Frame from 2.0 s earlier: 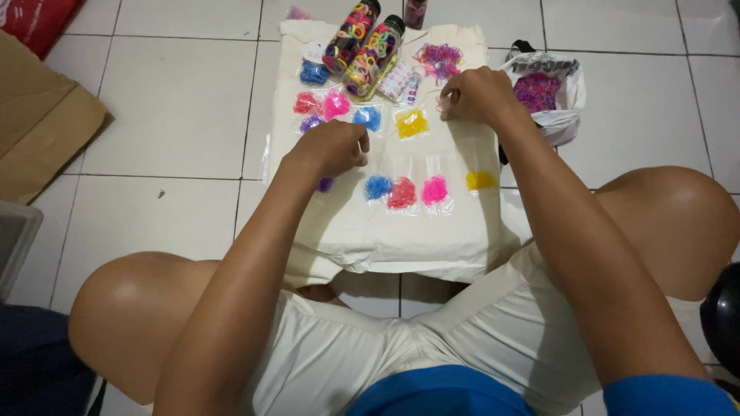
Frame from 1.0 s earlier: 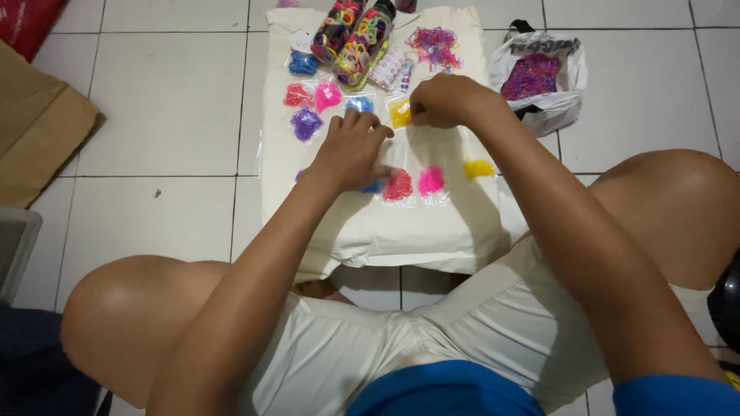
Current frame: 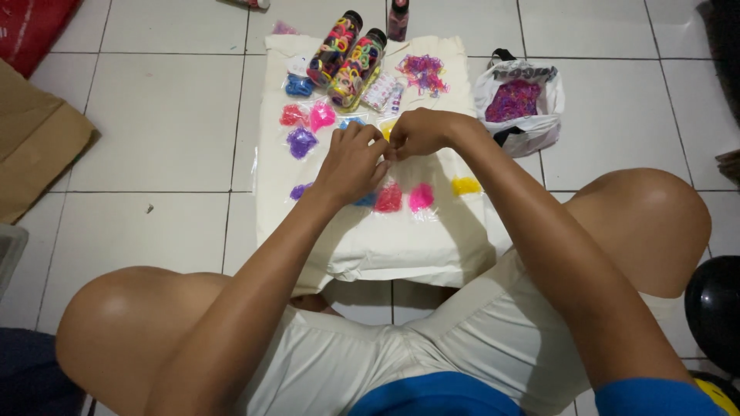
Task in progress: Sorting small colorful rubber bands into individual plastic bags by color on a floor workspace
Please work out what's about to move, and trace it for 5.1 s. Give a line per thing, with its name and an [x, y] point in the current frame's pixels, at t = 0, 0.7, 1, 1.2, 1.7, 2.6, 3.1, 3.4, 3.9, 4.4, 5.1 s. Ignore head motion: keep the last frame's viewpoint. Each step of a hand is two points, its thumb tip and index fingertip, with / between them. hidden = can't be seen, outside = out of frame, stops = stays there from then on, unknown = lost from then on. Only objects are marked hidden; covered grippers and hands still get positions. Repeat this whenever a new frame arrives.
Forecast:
small pink rubber band: hidden hidden hidden hidden hidden hidden hidden hidden [442, 104] [457, 99] [441, 106]
left hand: [386, 163]/[383, 159] [387, 159]/[386, 154] [377, 164]/[384, 159] [376, 166]/[385, 159] [390, 173]/[386, 154] [384, 155]/[387, 132] [403, 161]/[393, 133] [408, 163]/[399, 136] [400, 164]/[398, 140] [405, 168]/[400, 142] [415, 167]/[412, 150]
right hand: [397, 157]/[397, 156] [401, 158]/[400, 154] [451, 95]/[438, 97] [460, 99]/[443, 93] [438, 91]/[440, 88] [457, 99]/[455, 84] [458, 99]/[458, 99] [454, 105]/[454, 99] [448, 106]/[451, 102] [473, 103]/[464, 97] [453, 106]/[449, 104]

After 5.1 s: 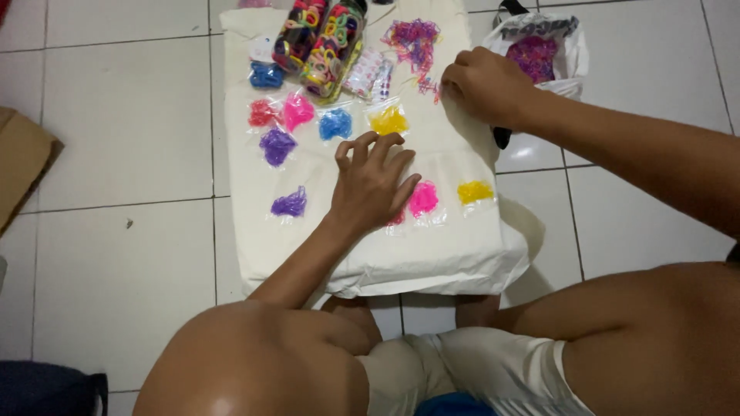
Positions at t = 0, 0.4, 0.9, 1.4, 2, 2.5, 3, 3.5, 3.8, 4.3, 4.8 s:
clear bag of pink rubber bands: [423, 196] [423, 196] [423, 196] [417, 206] [420, 201] [435, 210] stops
small pink rubber band: [443, 89] [448, 89] [419, 147] [416, 169] hidden hidden hidden hidden hidden hidden hidden
small red rubber band: [437, 97] [437, 97] [437, 97] [437, 97] [437, 97] [437, 97] [431, 107] [438, 111] [440, 123] [439, 128] [432, 127]
left hand: [416, 175]/[410, 154] [411, 173]/[406, 166] [411, 170]/[410, 166] [412, 172]/[409, 169] [417, 183]/[413, 165] [412, 183]/[411, 176] stops
right hand: [457, 87]/[452, 85] [457, 92]/[456, 89] [433, 143]/[434, 140] [435, 172]/[435, 170] [440, 179]/[440, 180] [448, 152]/[433, 146] [442, 106]/[443, 100] [444, 111]/[451, 107] [451, 122]/[451, 118] [450, 126]/[447, 124] [453, 125]/[444, 121]

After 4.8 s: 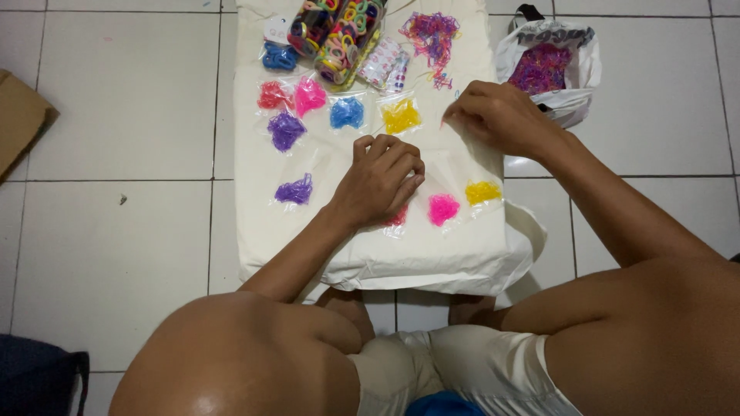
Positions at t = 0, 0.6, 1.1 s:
right hand: [464, 122]/[455, 117] [462, 125]/[458, 119] [466, 110]/[461, 102]

